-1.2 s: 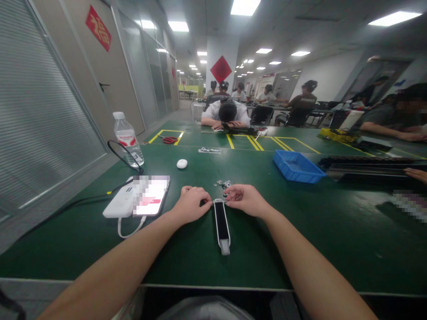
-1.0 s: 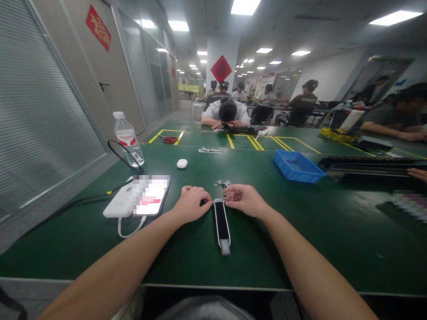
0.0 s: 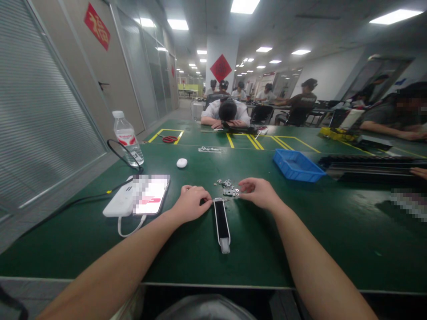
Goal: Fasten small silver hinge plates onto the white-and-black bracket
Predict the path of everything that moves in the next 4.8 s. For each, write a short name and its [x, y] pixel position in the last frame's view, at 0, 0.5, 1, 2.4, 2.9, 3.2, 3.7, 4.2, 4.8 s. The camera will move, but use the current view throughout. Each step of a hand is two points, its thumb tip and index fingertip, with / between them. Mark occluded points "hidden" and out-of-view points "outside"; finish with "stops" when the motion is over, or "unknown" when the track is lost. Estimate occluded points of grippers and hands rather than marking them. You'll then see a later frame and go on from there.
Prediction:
left hand: [211, 201]/[210, 204] [212, 201]/[211, 204] [212, 201]/[212, 203] [216, 198]/[216, 197] [217, 199]/[217, 197] [217, 200]/[216, 199] [210, 196]/[213, 194] [208, 198]/[209, 198] [209, 203]/[211, 202]
right hand: [240, 196]/[238, 187] [239, 193]/[239, 195] [239, 196]/[239, 197] [220, 197]/[218, 199] [219, 197]/[218, 199] [219, 197]/[217, 200] [224, 194]/[219, 194] stops

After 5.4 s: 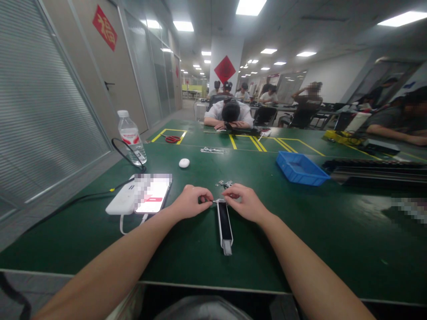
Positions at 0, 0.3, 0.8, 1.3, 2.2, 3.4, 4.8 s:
left hand: [211, 204]/[213, 203] [212, 204]/[212, 203] [213, 204]/[213, 203] [213, 205]/[213, 204] [214, 207]/[214, 203] [209, 205]/[218, 186] [198, 193]/[206, 177]
right hand: [227, 198]/[222, 198] [222, 204]/[220, 200] [221, 207]/[218, 203] [220, 208]/[217, 202] [220, 208]/[216, 199] [244, 191]/[237, 187] [237, 192]/[233, 187]

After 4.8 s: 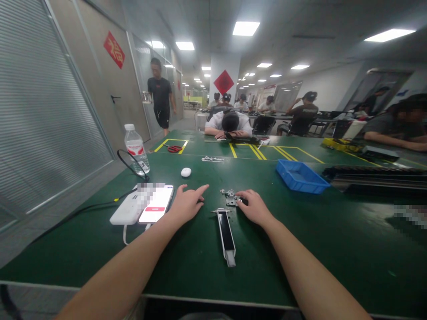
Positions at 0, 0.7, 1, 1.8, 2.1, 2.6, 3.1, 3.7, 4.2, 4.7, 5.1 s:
left hand: [200, 202]/[209, 187] [211, 199]/[217, 195] [217, 207]/[223, 206] [216, 208]/[221, 208] [216, 208]/[221, 209] [218, 209]/[222, 210] [217, 209]/[221, 206] [215, 212]/[218, 209] [214, 214]/[217, 212] stops
right hand: [238, 201]/[235, 196] [233, 197]/[229, 195] [227, 202]/[222, 203] [223, 206]/[220, 205] [221, 208]/[220, 210] [222, 210]/[222, 212] [230, 202]/[230, 207] [238, 206]/[238, 209] [235, 211]/[236, 214] stops

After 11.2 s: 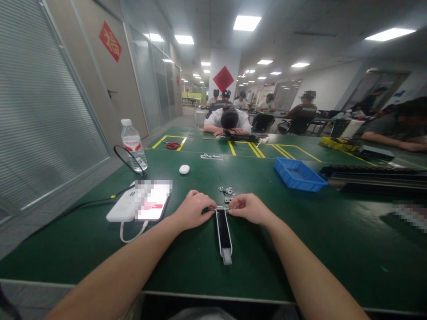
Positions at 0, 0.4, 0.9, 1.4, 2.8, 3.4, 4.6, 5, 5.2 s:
bunch of small silver hinge plates: [228, 196] [228, 196] [228, 196] [228, 196] [228, 196] [228, 196] [237, 198] [234, 204] [234, 204]
right hand: [229, 214]/[229, 209] [229, 213]/[227, 209] [228, 214]/[223, 205] [229, 213]/[228, 211] [242, 201]/[238, 196] [234, 196]/[231, 187] [233, 197]/[231, 198] [234, 191]/[233, 193] [231, 191]/[231, 194]

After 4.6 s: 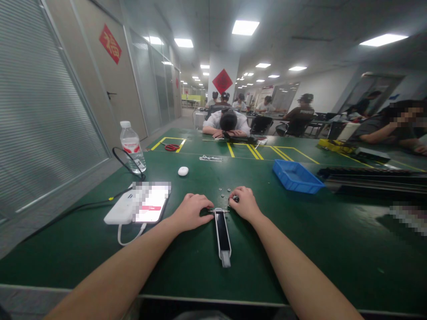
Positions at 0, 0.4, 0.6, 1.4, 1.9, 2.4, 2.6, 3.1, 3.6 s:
left hand: [213, 217]/[214, 210] [212, 216]/[214, 210] [213, 217]/[215, 208] [217, 209]/[213, 207] [215, 206]/[212, 207] [215, 206]/[212, 207] [215, 206]/[212, 207] [211, 205]/[211, 205] [204, 209]/[205, 208]
right hand: [231, 199]/[229, 200] [232, 193]/[231, 195] [230, 193]/[230, 196] [217, 204]/[220, 208] [216, 205]/[219, 210] [217, 205]/[220, 211] [216, 205]/[219, 210] [220, 202]/[218, 205] [231, 210]/[225, 210]

